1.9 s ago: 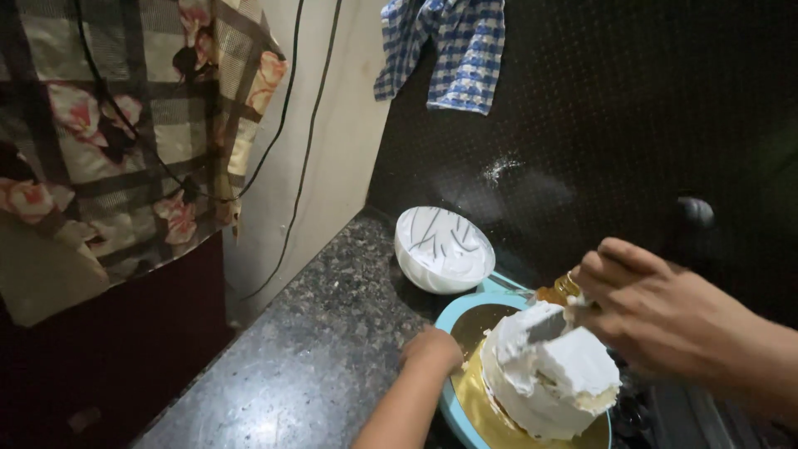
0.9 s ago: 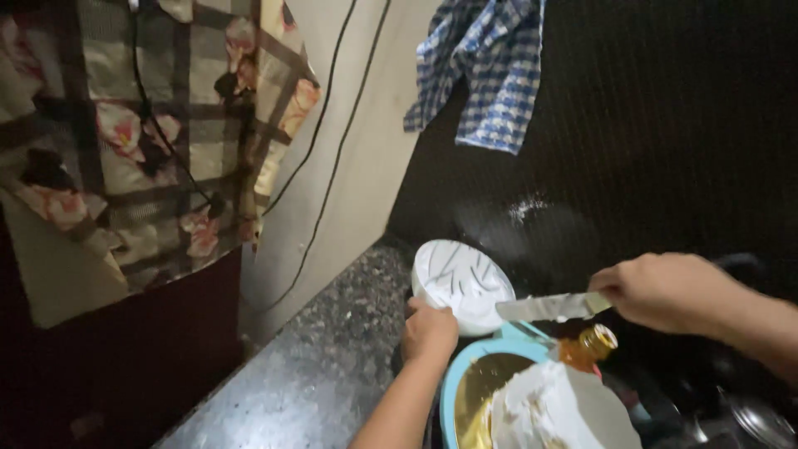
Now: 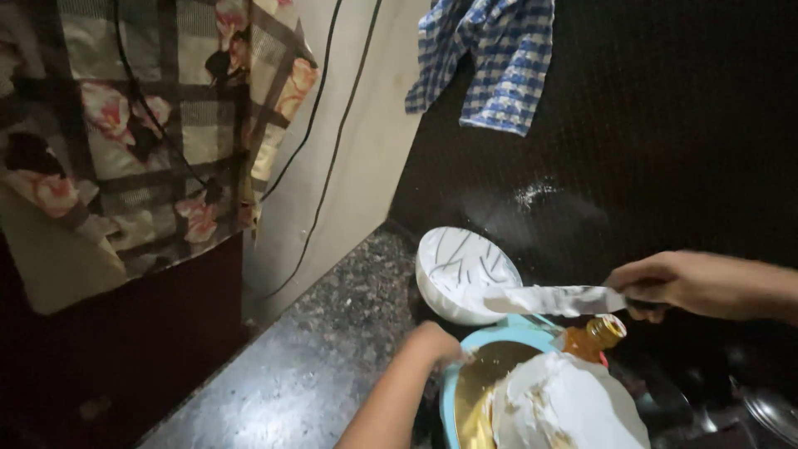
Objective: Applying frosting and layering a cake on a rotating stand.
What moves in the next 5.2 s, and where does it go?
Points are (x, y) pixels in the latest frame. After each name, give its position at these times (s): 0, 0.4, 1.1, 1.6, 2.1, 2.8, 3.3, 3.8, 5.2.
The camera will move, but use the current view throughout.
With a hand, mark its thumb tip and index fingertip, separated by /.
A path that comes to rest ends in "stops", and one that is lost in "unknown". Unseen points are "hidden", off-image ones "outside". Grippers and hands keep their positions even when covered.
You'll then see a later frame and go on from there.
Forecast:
black-handled icing spatula: (580, 299) (605, 338) (569, 375) (565, 399) (556, 300) (525, 305) (585, 369) (548, 318) (562, 350)
white frosted cake on blue turntable with gold board: (555, 409) (550, 403) (539, 393) (523, 404) (534, 403) (534, 403) (528, 394) (521, 388) (521, 394)
left hand: (456, 356)/(432, 344) (464, 368)/(441, 345) (454, 380)/(447, 386) (440, 356)/(423, 359) (436, 291)/(410, 293) (420, 256)/(409, 283) (448, 390)/(427, 360) (439, 374)/(431, 365) (432, 357)/(415, 352)
right hand: (623, 296)/(609, 295) (696, 310)/(626, 323) (597, 378)/(556, 345) (615, 354)/(585, 347) (607, 294)/(587, 286) (569, 300)/(556, 307) (660, 344)/(598, 349) (604, 333)/(570, 309) (631, 351)/(582, 337)

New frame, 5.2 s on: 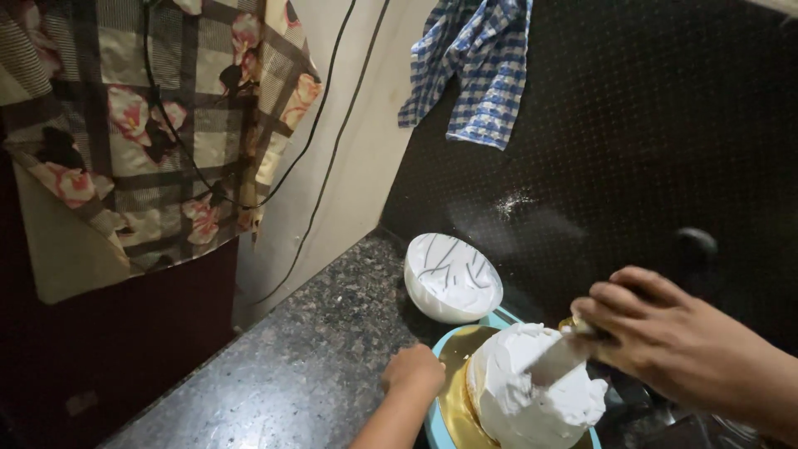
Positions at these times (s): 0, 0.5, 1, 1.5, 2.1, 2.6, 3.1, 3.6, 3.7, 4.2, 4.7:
black-handled icing spatula: (564, 353) (627, 370) (604, 410) (586, 399) (583, 407) (584, 417) (571, 420) (574, 402) (585, 392) (590, 392) (599, 421)
white frosted cake on blue turntable with gold board: (526, 392) (531, 403) (532, 410) (526, 404) (519, 408) (538, 410) (525, 411) (526, 407) (525, 403) (517, 403) (513, 397)
left hand: (440, 363)/(423, 359) (437, 377)/(419, 361) (429, 410)/(416, 365) (427, 402)/(401, 365) (417, 423)/(400, 398) outside/(390, 388) (422, 398)/(385, 390) (416, 394)/(394, 385) (415, 399)/(392, 384) (404, 408)/(383, 384) (421, 417)/(416, 411)
right hand: (626, 353)/(582, 341) outside/(673, 414) outside outside/(598, 425) outside/(601, 443) outside/(600, 444) outside outside/(584, 422) outside/(593, 409) outside/(596, 420) outside

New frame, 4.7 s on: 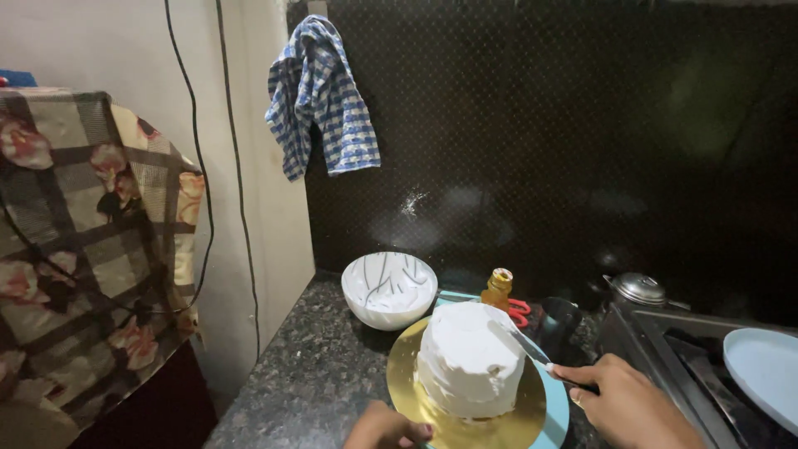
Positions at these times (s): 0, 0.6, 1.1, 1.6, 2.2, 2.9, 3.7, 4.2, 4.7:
black-handled icing spatula: (536, 354) (532, 352) (528, 377) (487, 326) (437, 294) (437, 294) (434, 287) (528, 344) (512, 324)
white frosted cake on blue turntable with gold board: (473, 370) (482, 372) (490, 379) (485, 367) (487, 350) (487, 350) (487, 350) (487, 350) (474, 344)
left hand: (422, 423)/(418, 420) (423, 417)/(401, 404) (426, 425)/(412, 420) (418, 365)/(391, 375) (352, 279)/(363, 295) (356, 297)/(371, 316) (355, 312)/(368, 329) (360, 325)/(384, 337) (372, 327)/(409, 342)
right hand: (574, 392)/(557, 371) (565, 387)/(543, 366) (558, 415)/(542, 395) (522, 356)/(509, 345) (463, 289)/(456, 292) (471, 297)/(451, 298) (456, 282)/(444, 282) (579, 379)/(551, 364) (554, 358)/(524, 338)

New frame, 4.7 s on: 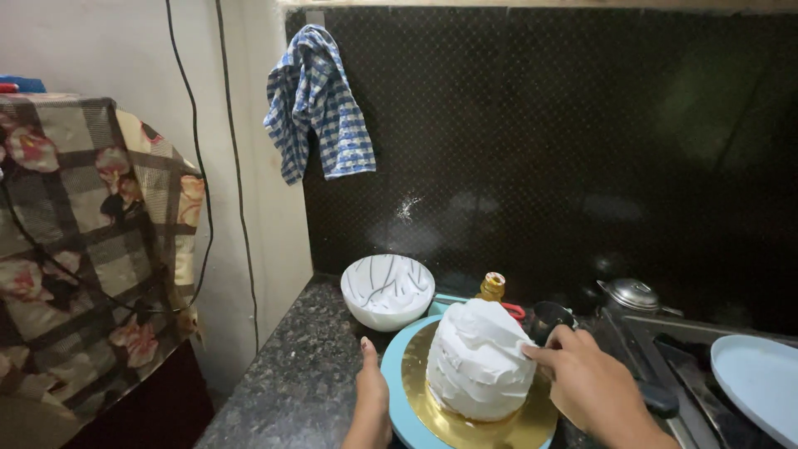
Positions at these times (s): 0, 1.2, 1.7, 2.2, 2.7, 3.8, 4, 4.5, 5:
black-handled icing spatula: (517, 342) (509, 357) (500, 367) (514, 339) (519, 342) (507, 342) (510, 363) (509, 367) (496, 361)
white frosted cake on blue turntable with gold board: (478, 370) (465, 365) (462, 371) (465, 372) (461, 371) (465, 379) stops
left hand: (364, 343)/(404, 357) (391, 374)/(400, 382) (398, 384)/(393, 394) (398, 374)/(394, 393) (391, 361)/(383, 392) (420, 413)/(417, 418) (403, 431)/(392, 438) unknown
right hand: (565, 381)/(531, 358) (549, 385)/(521, 362) (545, 387)/(518, 371) (555, 377)/(533, 362) (549, 374)/(528, 358) (548, 376)/(533, 365) (551, 392)/(531, 374) (549, 396)/(522, 375) (546, 393)/(511, 366)

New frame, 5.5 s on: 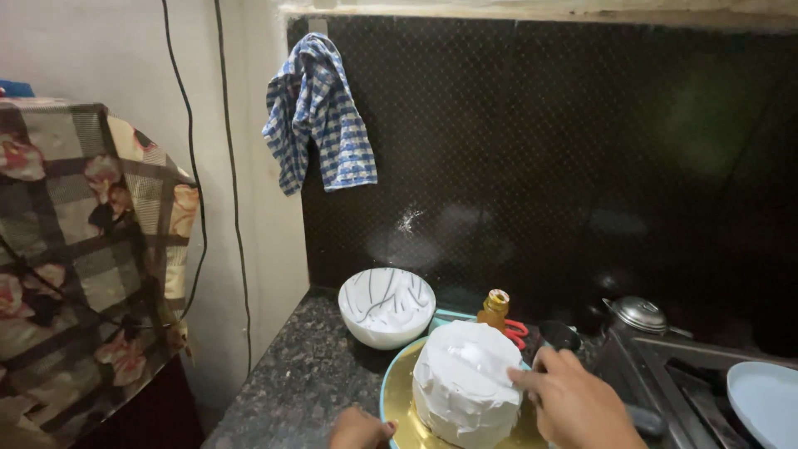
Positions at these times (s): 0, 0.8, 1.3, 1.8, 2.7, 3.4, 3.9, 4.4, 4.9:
black-handled icing spatula: (499, 369) (543, 399) (527, 369) (519, 401) (393, 322) (440, 307) (517, 378) (484, 353) (483, 344)
white frosted cake on blue turntable with gold board: (468, 389) (473, 397) (473, 396) (469, 391) (460, 380) (460, 380) (460, 380) (446, 374) (447, 371)
left hand: (393, 424)/(379, 436) (405, 430)/(382, 440) (394, 415)/(376, 418) unknown
right hand: (543, 405)/(517, 384) (591, 423)/(571, 407) (568, 413)/(553, 396) (575, 430)/(556, 415) (416, 307)/(420, 309) (465, 308)/(454, 312) (573, 409)/(543, 393) (534, 381)/(495, 357) (523, 382)/(495, 357)

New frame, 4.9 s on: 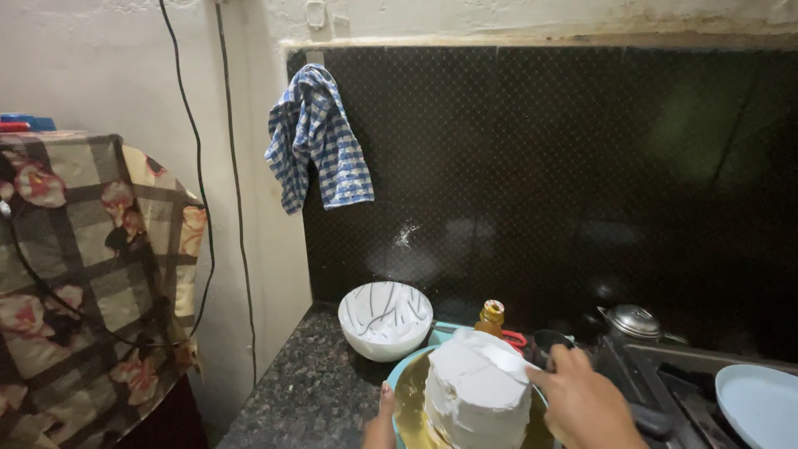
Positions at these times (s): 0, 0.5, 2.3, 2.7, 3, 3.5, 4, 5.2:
black-handled icing spatula: (514, 364) (522, 366) (508, 407) (526, 403) (541, 401) (543, 374) (472, 356) (423, 305)
white frosted cake on blue turntable with gold board: (478, 395) (473, 394) (481, 399) (489, 403) (495, 402) (491, 408) (485, 397) (477, 356)
left hand: (387, 388)/(402, 402) (394, 390)/(413, 393) (416, 436)/outside outside (433, 448)/outside outside (409, 427)/(373, 436) (371, 312)/(368, 321)
right hand: (561, 406)/(528, 378) (571, 401)/(534, 377) (550, 447)/(524, 423) (564, 422)/(540, 403) (606, 435)/(568, 414) (587, 406)/(566, 389) (497, 370)/(482, 359) (431, 303)/(425, 302)

